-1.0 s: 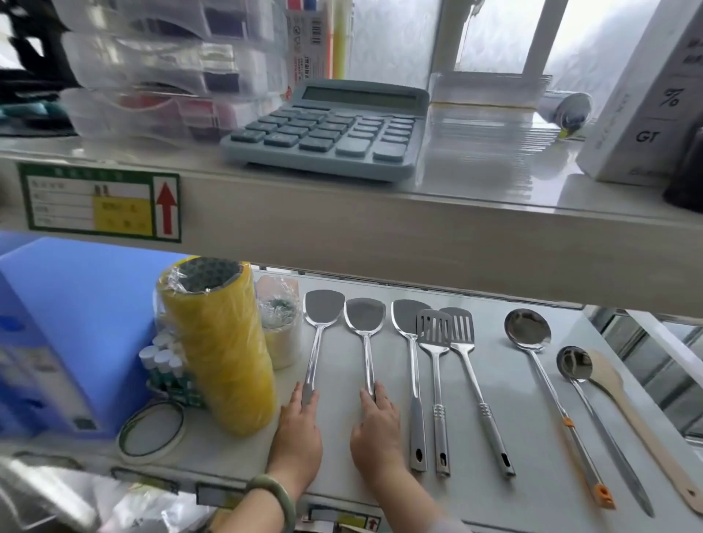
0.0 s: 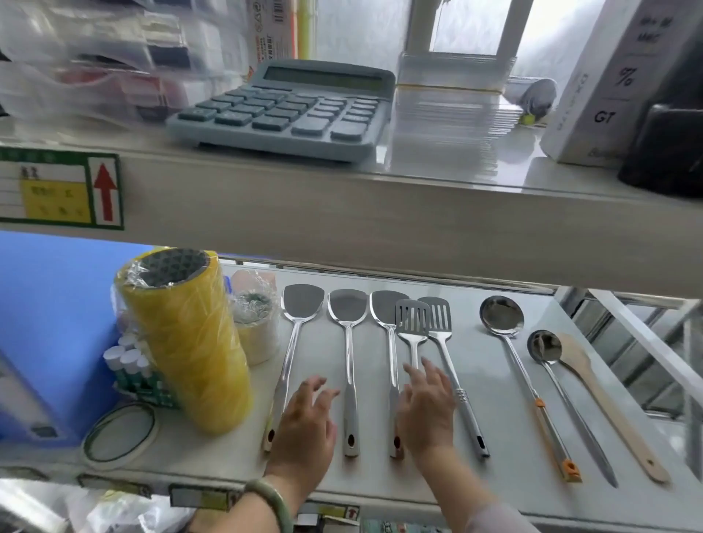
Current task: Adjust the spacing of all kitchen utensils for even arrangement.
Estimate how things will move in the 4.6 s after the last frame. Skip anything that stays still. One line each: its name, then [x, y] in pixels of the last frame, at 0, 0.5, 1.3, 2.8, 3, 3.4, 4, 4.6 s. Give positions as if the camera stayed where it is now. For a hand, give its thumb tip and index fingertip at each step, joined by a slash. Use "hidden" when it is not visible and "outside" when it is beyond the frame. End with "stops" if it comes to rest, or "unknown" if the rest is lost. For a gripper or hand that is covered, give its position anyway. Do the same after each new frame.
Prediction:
slotted steel turner: [416, 376] [430, 374] [458, 371] [452, 374] stops
slotted steel turner: [454, 374] [462, 374] [483, 374] [503, 378] stops
large ladle with orange-trimmed handle: [529, 385] [529, 385] [529, 385] [529, 385] [534, 387] [550, 388] stops
small steel ladle: [570, 404] [570, 404] [570, 404] [580, 402] [583, 406] [609, 407] stops
wooden spatula: [607, 404] [607, 404] [607, 404] [607, 404] [607, 404] [607, 404] [607, 404] [627, 415]
left hand: [328, 430]/[340, 398] [411, 416]/[408, 392] [420, 418]/[413, 389] [544, 423]/[531, 392] [593, 441]/[560, 404] [614, 452]/[581, 423] [598, 447]/[569, 429] [594, 439]/[559, 399]
right hand: [407, 390]/[403, 370] [435, 401]/[437, 374] [467, 399]/[469, 374] [587, 412]/[590, 396] [588, 425]/[584, 415] [618, 432]/[608, 426] [602, 425]/[602, 429] [653, 458]/[643, 439]

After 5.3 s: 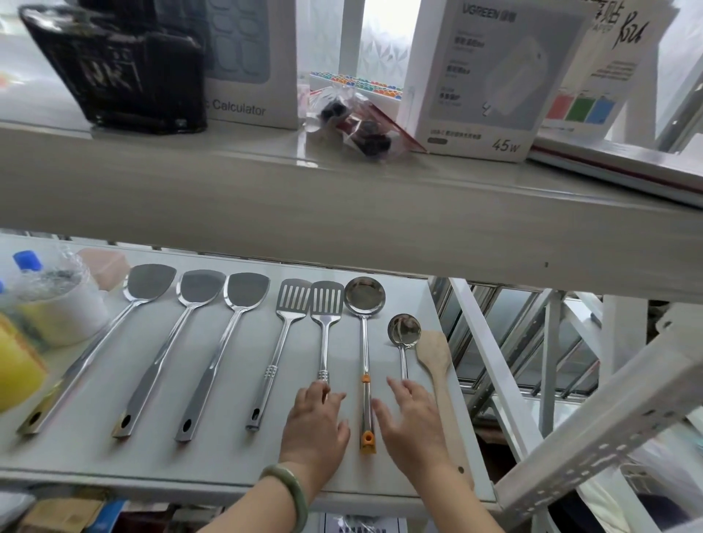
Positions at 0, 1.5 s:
left hand: [348, 409]/[347, 380] [273, 402]/[266, 375]
right hand: [374, 395]/[389, 370] [352, 404]/[374, 371]

